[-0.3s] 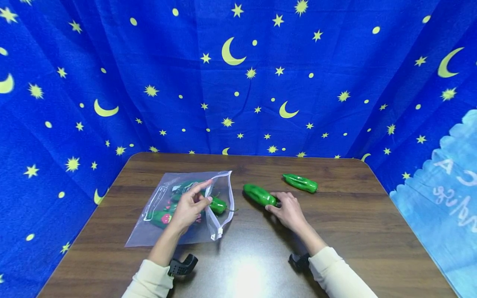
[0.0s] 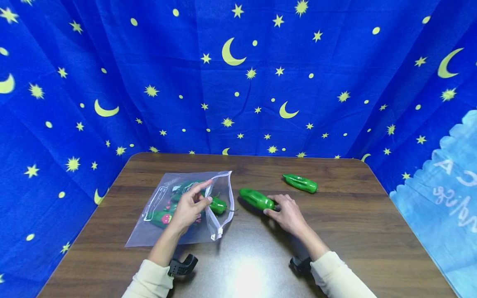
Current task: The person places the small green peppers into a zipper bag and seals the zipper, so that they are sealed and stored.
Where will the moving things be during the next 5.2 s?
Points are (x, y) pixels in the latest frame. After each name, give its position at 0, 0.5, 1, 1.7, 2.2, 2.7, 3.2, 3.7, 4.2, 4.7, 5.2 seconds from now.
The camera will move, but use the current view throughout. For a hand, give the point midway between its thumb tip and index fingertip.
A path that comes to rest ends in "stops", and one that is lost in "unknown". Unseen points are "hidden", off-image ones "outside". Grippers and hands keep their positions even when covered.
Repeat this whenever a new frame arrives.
small green pepper: (256, 199) (253, 206) (248, 212) (241, 213) (234, 212) (228, 208) (221, 205) (217, 205) (215, 203) (215, 208) (217, 209)
right hand: (264, 204) (261, 211) (257, 216) (250, 216) (244, 215) (237, 211) (226, 209) (219, 206) (214, 204) (216, 203) (232, 199)

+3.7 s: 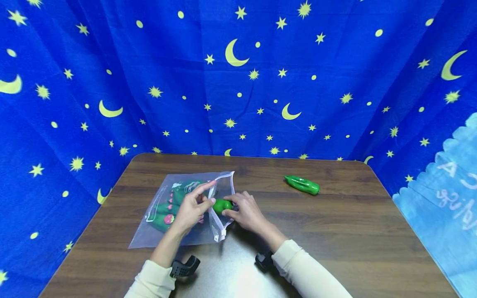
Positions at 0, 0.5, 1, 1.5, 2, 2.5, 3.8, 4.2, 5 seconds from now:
right hand: (221, 206) (217, 204) (218, 203) (234, 200) (253, 195) (275, 187) (309, 184) (310, 187) (306, 190)

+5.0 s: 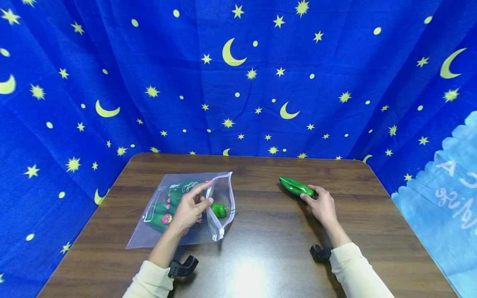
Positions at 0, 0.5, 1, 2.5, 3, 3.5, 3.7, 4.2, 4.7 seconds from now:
small green pepper: (297, 188) (284, 195) (270, 203) (247, 211) (240, 208) (234, 206) (230, 206) (226, 201) (223, 199)
right hand: (304, 190) (293, 196) (278, 204) (254, 210) (247, 207) (241, 205) (237, 205) (231, 199) (227, 198)

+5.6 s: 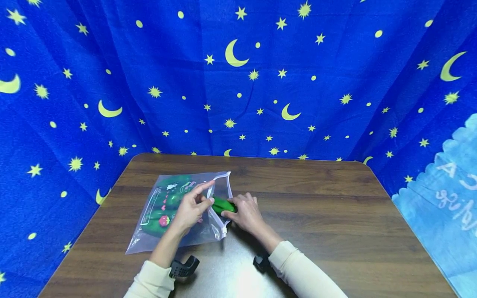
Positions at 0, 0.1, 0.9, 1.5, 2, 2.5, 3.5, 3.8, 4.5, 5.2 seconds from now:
right hand: (223, 207) (223, 208) (238, 207) (237, 208) (233, 208) (224, 210) (222, 209) (230, 211) (230, 231) (223, 241)

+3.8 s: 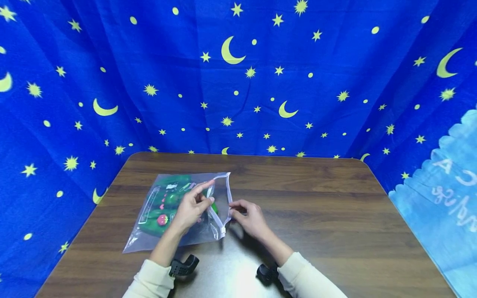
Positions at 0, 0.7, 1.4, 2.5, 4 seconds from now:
left hand: (212, 190) (215, 191) (217, 193) (205, 242) (215, 242)
right hand: (228, 209) (228, 229) (221, 239) stops

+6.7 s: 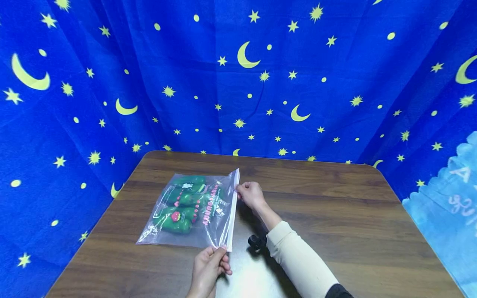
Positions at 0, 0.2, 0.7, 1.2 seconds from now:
right hand: (235, 190) (235, 186) (239, 177) (239, 176)

